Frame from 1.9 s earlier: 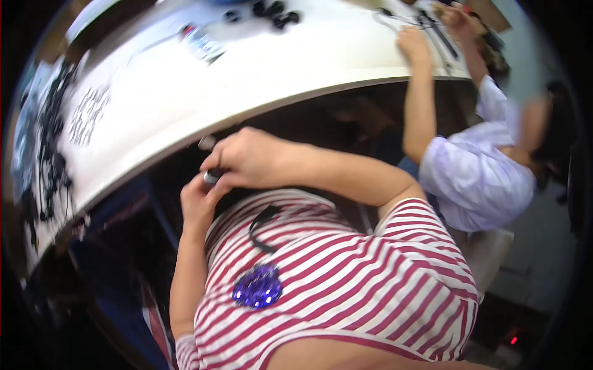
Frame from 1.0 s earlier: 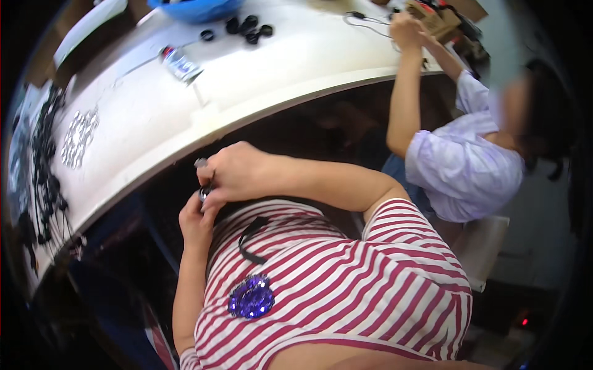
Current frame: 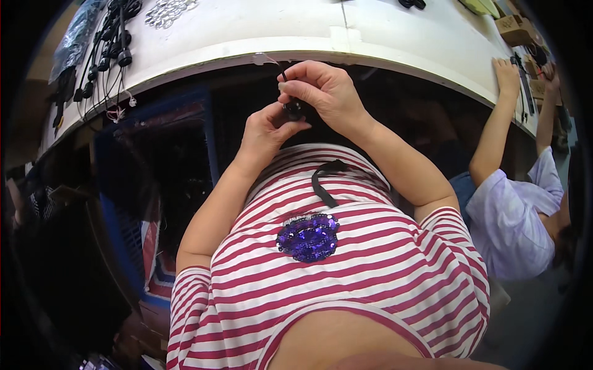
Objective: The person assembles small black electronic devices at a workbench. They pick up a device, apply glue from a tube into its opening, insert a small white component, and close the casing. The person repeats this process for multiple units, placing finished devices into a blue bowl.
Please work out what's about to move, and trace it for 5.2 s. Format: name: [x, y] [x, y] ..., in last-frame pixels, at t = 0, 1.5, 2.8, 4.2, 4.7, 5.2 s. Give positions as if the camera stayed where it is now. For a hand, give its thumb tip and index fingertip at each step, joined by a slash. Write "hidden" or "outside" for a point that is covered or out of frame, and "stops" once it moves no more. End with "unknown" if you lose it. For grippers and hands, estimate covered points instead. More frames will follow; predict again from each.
black lamp housing with cable: [294, 109] [284, 112] [307, 101] [302, 94] [314, 92] [315, 92]
left hand: [300, 122]/[295, 109] [268, 121]/[268, 120] [283, 105]/[280, 104] [283, 97]/[283, 99] [302, 85]/[305, 86] [299, 90]/[303, 89]
right hand: [287, 85]/[281, 84] [294, 115]/[294, 112] [300, 94]/[299, 103] [302, 94]/[296, 85] [325, 103]/[322, 94] [321, 96]/[316, 82]

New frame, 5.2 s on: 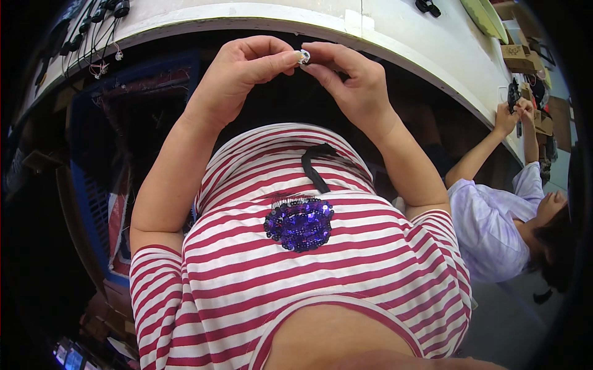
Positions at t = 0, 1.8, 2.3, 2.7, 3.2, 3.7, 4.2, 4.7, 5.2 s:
black lamp housing with cable: [307, 63] [223, 59] [240, 70] [239, 71] [238, 71] [239, 65] [234, 74] [238, 76] [247, 57]
white glue tube: hidden [267, 70] [279, 93] [280, 95] [278, 96] [320, 94] [342, 87] [313, 115] [355, 60]
left hand: [292, 58]/[296, 59] [260, 64]/[259, 47] [274, 83]/[270, 66] [273, 81]/[269, 70] [271, 83]/[267, 72] [275, 93]/[275, 68] [265, 106]/[270, 80] [269, 104]/[272, 81] [280, 80]/[278, 60]
right hand: [312, 68]/[310, 55] [267, 63]/[277, 59] [271, 72]/[285, 80] [269, 74]/[288, 83] [268, 73]/[287, 80] [303, 58]/[306, 80] [298, 49]/[296, 79] [269, 78]/[272, 102] [309, 24]/[314, 56]

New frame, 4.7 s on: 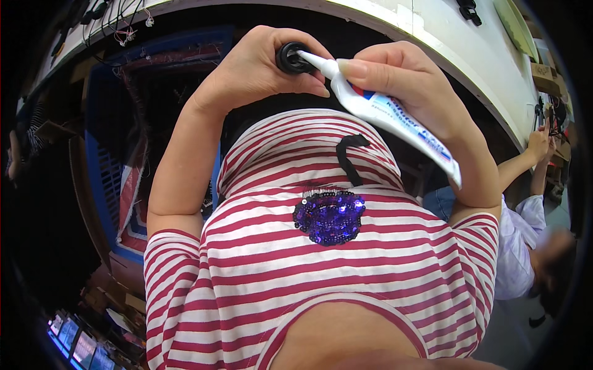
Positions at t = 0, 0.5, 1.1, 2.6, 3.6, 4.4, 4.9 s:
black lamp housing with cable: [295, 58] [304, 39] [308, 29] [316, 21] [319, 3] [318, 52] [290, 0]
white glue tube: [389, 116] [432, 70] outside [453, 39] outside stops
left hand: [326, 93]/[331, 69] [338, 69]/[336, 48] [325, 54]/[338, 28] [330, 50]/[338, 11] [336, 32]/outside [364, 68]/[360, 15] [301, 15]/outside
right hand: [345, 68]/[337, 93] [387, 19]/[387, 53] outside outside/[403, 6] [310, 98]/[300, 74] [288, 102]/[291, 103] outside

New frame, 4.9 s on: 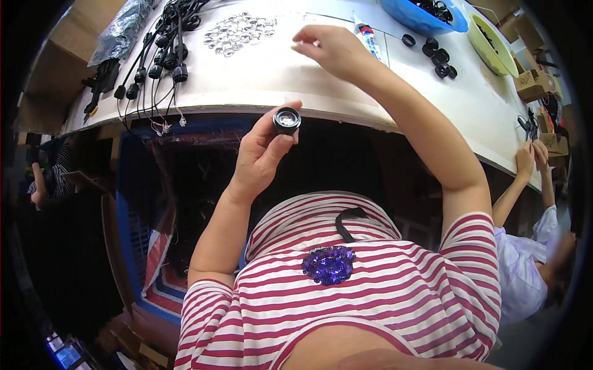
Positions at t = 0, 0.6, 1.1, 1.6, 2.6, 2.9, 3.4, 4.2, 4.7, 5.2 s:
black lamp housing with cable: [286, 120] [276, 112] [295, 111] [298, 114] [324, 132] [319, 135] [292, 137] [295, 133] [323, 138] [338, 148]
black ring cap: [408, 41] [408, 41] [408, 41] [408, 41] [409, 40] [410, 39] [315, 72] [343, 83] [328, 134] [350, 151]
small clear lens: hidden [288, 45] [313, 57] [321, 60] [324, 129] [319, 131] [292, 132] [296, 128] hidden hidden
left hand: [294, 138]/[294, 104] [269, 127]/[292, 109] [298, 126]/[308, 108] [300, 131]/[312, 110] [331, 153]/[339, 135] [323, 154]/[329, 137] [293, 157]/[308, 136] [296, 152]/[309, 133] [323, 156]/[327, 137] [340, 164]/[340, 148]
right hand: [294, 48]/[298, 43] [293, 44]/[297, 39] [316, 59]/[318, 49] [325, 66]/[326, 57] [399, 46]/[400, 32] [404, 42]/[402, 33] [311, 79]/[309, 63] [345, 85]/[348, 70] [337, 146]/[325, 120] [354, 165]/[339, 132]

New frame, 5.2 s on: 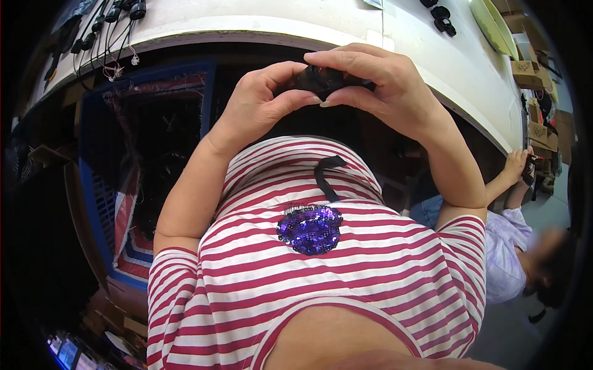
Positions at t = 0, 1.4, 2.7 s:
black lamp housing with cable: [313, 80] [318, 75] [297, 65]
black ring cap: [329, 79] [329, 72] [309, 56]
left hand: [315, 98]/[316, 81] [317, 99]/[320, 83] [298, 76]/[297, 65]
right hand: [333, 100]/[316, 58] [334, 99]/[321, 54] [316, 72]/[311, 56]

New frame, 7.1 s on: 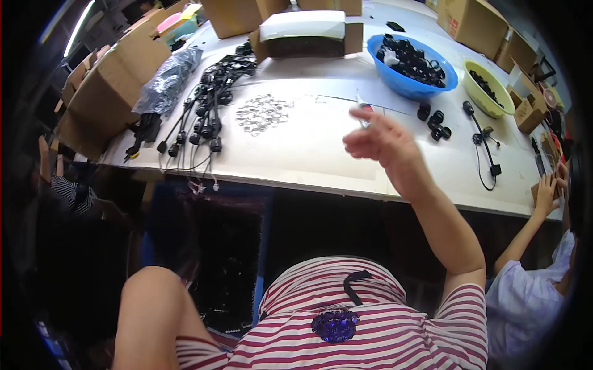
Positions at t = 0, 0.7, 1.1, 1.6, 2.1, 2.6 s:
black lamp housing with cable: [162, 147] [162, 147] [162, 147] [162, 139] [148, 129] [162, 157]
right hand: [377, 122]/[352, 117] [344, 169]/[339, 157] [345, 169]/[340, 157] [346, 170]/[340, 158] [344, 170]/[339, 157] [354, 159]/[349, 150]

